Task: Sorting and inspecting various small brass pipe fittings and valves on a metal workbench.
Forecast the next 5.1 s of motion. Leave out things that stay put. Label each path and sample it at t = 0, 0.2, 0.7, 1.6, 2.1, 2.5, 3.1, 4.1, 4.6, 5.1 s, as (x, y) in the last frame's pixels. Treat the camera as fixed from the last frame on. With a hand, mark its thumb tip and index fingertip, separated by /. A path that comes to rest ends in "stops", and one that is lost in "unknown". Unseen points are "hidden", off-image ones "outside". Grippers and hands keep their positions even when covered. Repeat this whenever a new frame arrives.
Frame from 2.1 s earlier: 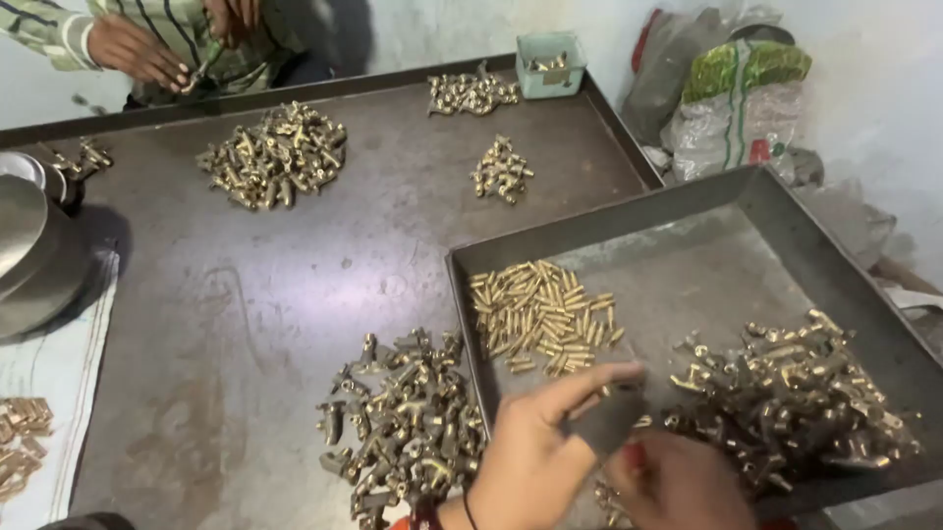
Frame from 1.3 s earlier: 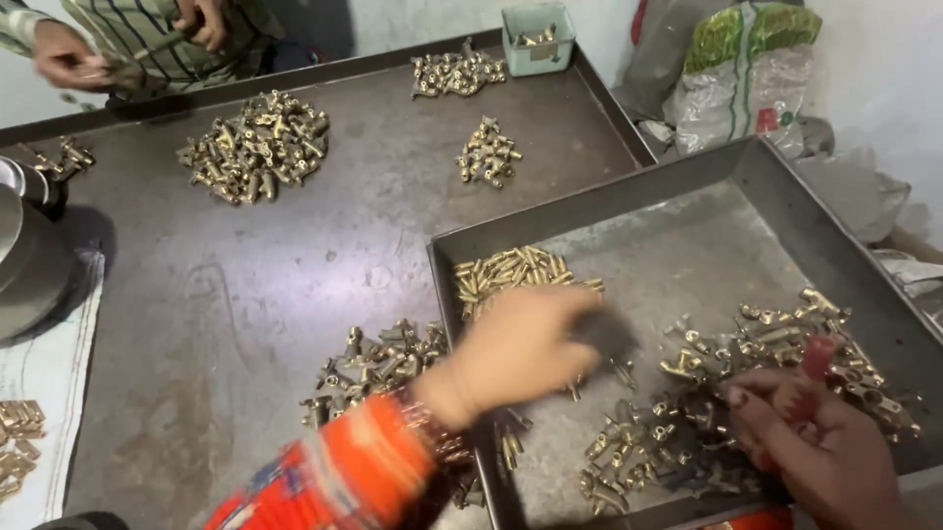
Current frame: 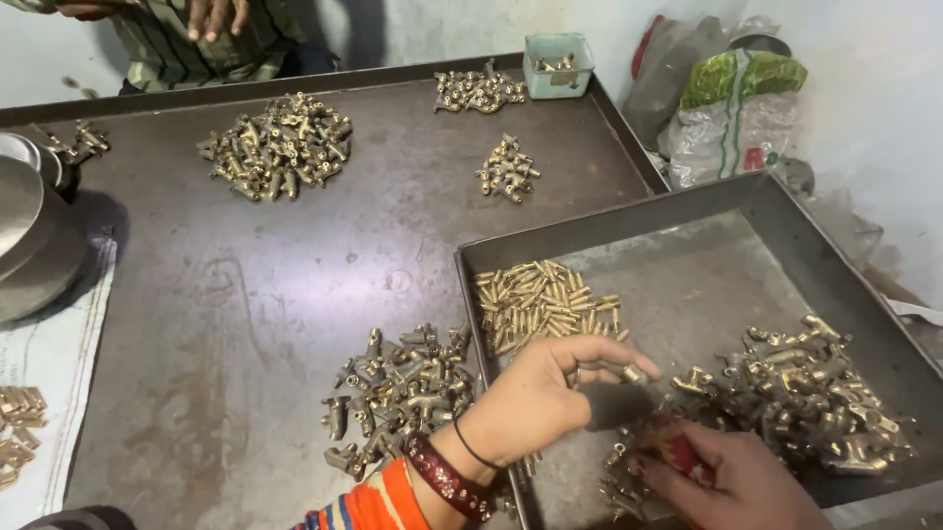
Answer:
red cloth-wrapped hand tool: (682, 453) (590, 435) (600, 464) (814, 399) (785, 390) (663, 431) (618, 482) (691, 439) (828, 398) (810, 403)
brass valve fitting: (642, 383) (599, 382) hidden hidden hidden hidden hidden hidden hidden hidden
brass valve fitting: hidden hidden hidden (630, 380) (634, 368) (638, 355) hidden hidden hidden hidden
left hand: (629, 403)/(652, 371) (611, 322)/(643, 322) (626, 363)/(660, 338) (457, 391)/(476, 365) (638, 376)/(644, 370) (627, 349)/(654, 315) (684, 366)/(705, 371) (528, 393)/(552, 377) (592, 422)/(616, 391) (626, 431)/(641, 419)
right hand: (646, 471)/(645, 447) (593, 442)/(605, 408) (579, 477)/(593, 409) (759, 427)/(750, 418) (734, 405)/(720, 394) (640, 470)/(638, 458) (593, 503)/(610, 414) (652, 462)/(652, 451) (773, 409)/(787, 435) (759, 418)/(762, 425)

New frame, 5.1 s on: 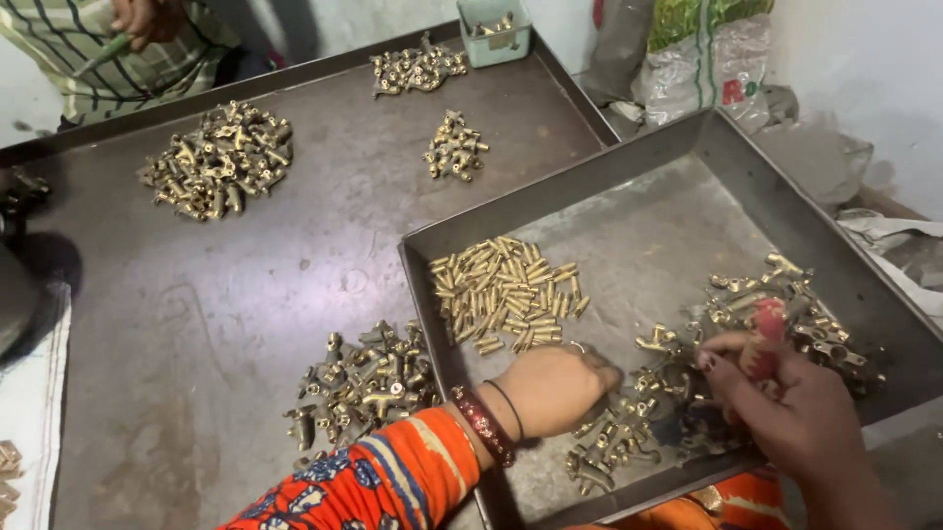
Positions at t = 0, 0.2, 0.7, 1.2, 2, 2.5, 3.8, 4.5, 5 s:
red cloth-wrapped hand tool: (766, 346) (719, 374) (624, 448) (625, 431) (626, 403) (732, 346) (610, 443) (606, 454) (604, 461)
brass valve fitting: hidden (587, 357) (554, 405) (516, 388) (449, 361) hidden hidden hidden hidden
left hand: (589, 400)/(604, 386) (558, 382)/(574, 356) (537, 406)/(555, 385) (570, 366)/(605, 335) (474, 395)/(497, 355) (558, 393)/(567, 377) (539, 368)/(558, 367) (585, 371)/(616, 361) (584, 394)/(616, 375)
right hand: (718, 368)/(723, 375) (685, 407)/(677, 395) (599, 464)/(595, 423) unknown

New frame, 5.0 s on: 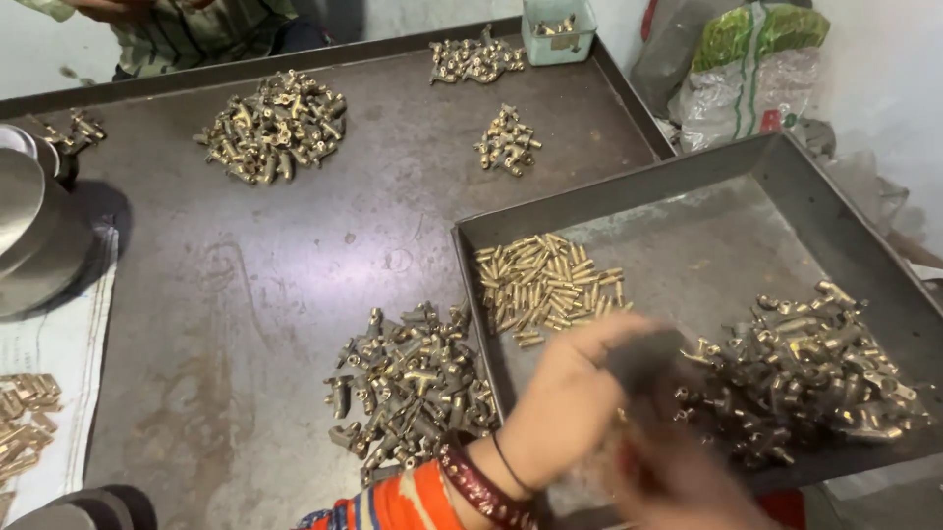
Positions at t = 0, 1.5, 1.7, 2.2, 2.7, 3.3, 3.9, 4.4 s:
red cloth-wrapped hand tool: (634, 459) (693, 420) (739, 403) hidden hidden (568, 323) (574, 303) (542, 372)
brass valve fitting: hidden (660, 398) (688, 400) (650, 416) (614, 432) hidden hidden hidden
left hand: (657, 384)/(695, 368) (624, 389)/(646, 374) (646, 382)/(683, 378) (535, 387)/(532, 388) (574, 435)/(594, 427) (322, 382)/(338, 347) (305, 382)/(307, 378) (290, 405)/(298, 396)
right hand: (617, 475)/(604, 452) (650, 416)/(659, 400) (679, 415)/(680, 386) unknown

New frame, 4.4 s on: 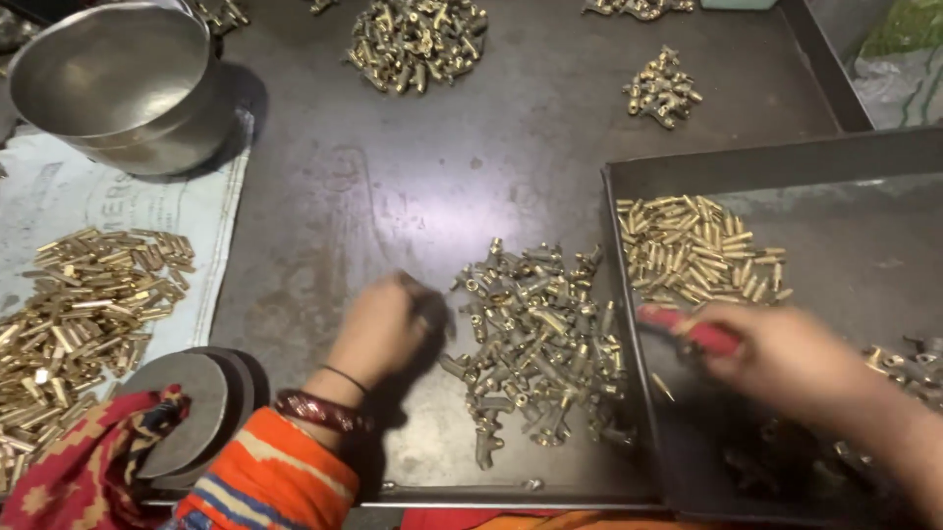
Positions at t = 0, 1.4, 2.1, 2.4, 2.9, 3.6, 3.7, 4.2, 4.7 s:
red cloth-wrapped hand tool: (695, 333) (651, 230) (616, 257) (741, 187) (729, 191) (705, 200) (703, 200) (745, 197) (649, 273)
brass valve fitting: (436, 312) (412, 258) stops
brass valve fitting: hidden (547, 252) (548, 264) (447, 204) (471, 216) (496, 228) (507, 226) hidden hidden
left hand: (433, 309)/(438, 304) (551, 272)/(562, 233) (532, 269)/(543, 265) (438, 209)/(447, 203) (479, 263)/(480, 257) (464, 236)/(466, 226) (471, 235)/(478, 222) (502, 227)/(504, 191) (445, 215)/(437, 197)
right hand: (708, 356)/(707, 323) (604, 257)/(592, 253) (573, 277)/(576, 264) (681, 193)/(684, 187) (684, 200)/(692, 186) (665, 216)/(669, 195) (662, 216)/(666, 194) (706, 206)/(721, 212) (678, 307)/(685, 295)

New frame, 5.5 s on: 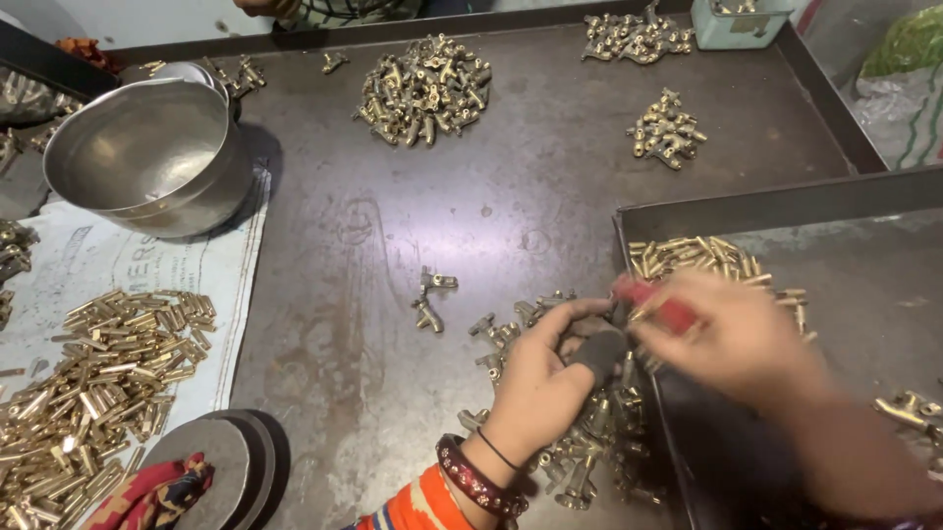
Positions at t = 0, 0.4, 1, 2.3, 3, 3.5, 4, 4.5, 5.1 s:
red cloth-wrapped hand tool: (663, 308) (625, 337) (647, 305) (744, 252) (775, 255) (673, 315) (690, 315) (694, 338) (740, 273)
brass valve fitting: (616, 321) (607, 323) (595, 325) hidden (449, 289) (458, 294) stops
left hand: (603, 357)/(611, 310) (593, 351)/(598, 330) (575, 325)/(590, 312) (457, 311)/(457, 305) (446, 308)/(450, 290) (574, 338)/(575, 304) (593, 366)/(608, 357) (588, 338)/(599, 343) (497, 299)/(503, 278)
right hand: (645, 329)/(652, 295) (611, 354)/(612, 323) (630, 312)/(631, 295) (706, 255)/(705, 256) (743, 245)/(745, 251) (691, 351)/(694, 333) (648, 366)/(647, 340) (653, 340)/(646, 317) (704, 275)/(694, 271)

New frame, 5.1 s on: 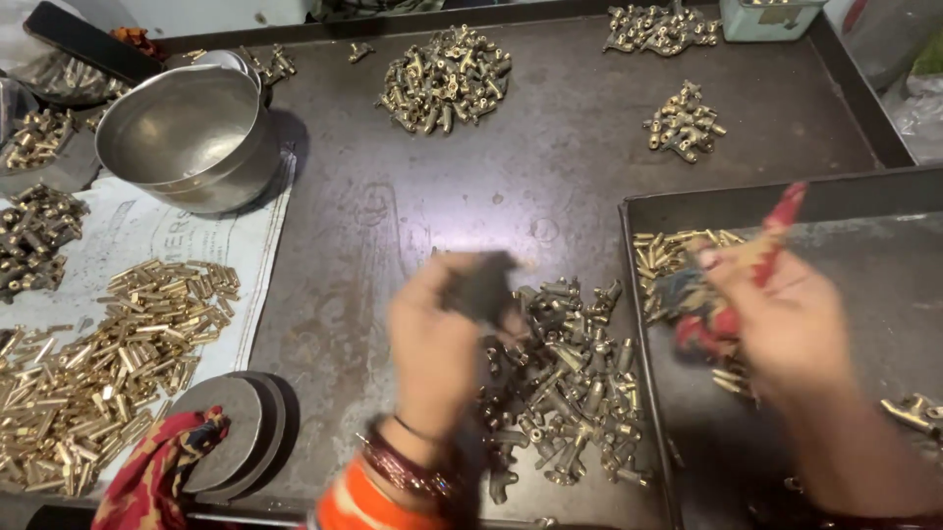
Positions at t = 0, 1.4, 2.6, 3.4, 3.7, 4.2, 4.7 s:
red cloth-wrapped hand tool: (748, 268) (714, 288) (734, 281) (833, 252) (838, 250) (882, 251) (851, 251)
brass valve fitting: hidden (528, 272) (550, 256) (483, 251) stops
left hand: (496, 278)/(503, 259) (501, 302)/(505, 282) (527, 267)/(537, 258) (717, 320)/(710, 323) (727, 318)/(713, 316) (716, 324)/(714, 322) (728, 314)/(724, 304)
right hand: (710, 268)/(701, 264) (679, 299)/(679, 285) (695, 292)/(694, 275) (791, 251)/(789, 241) (793, 248)/(817, 227) (837, 236)/(849, 229) (808, 243)/(825, 228)

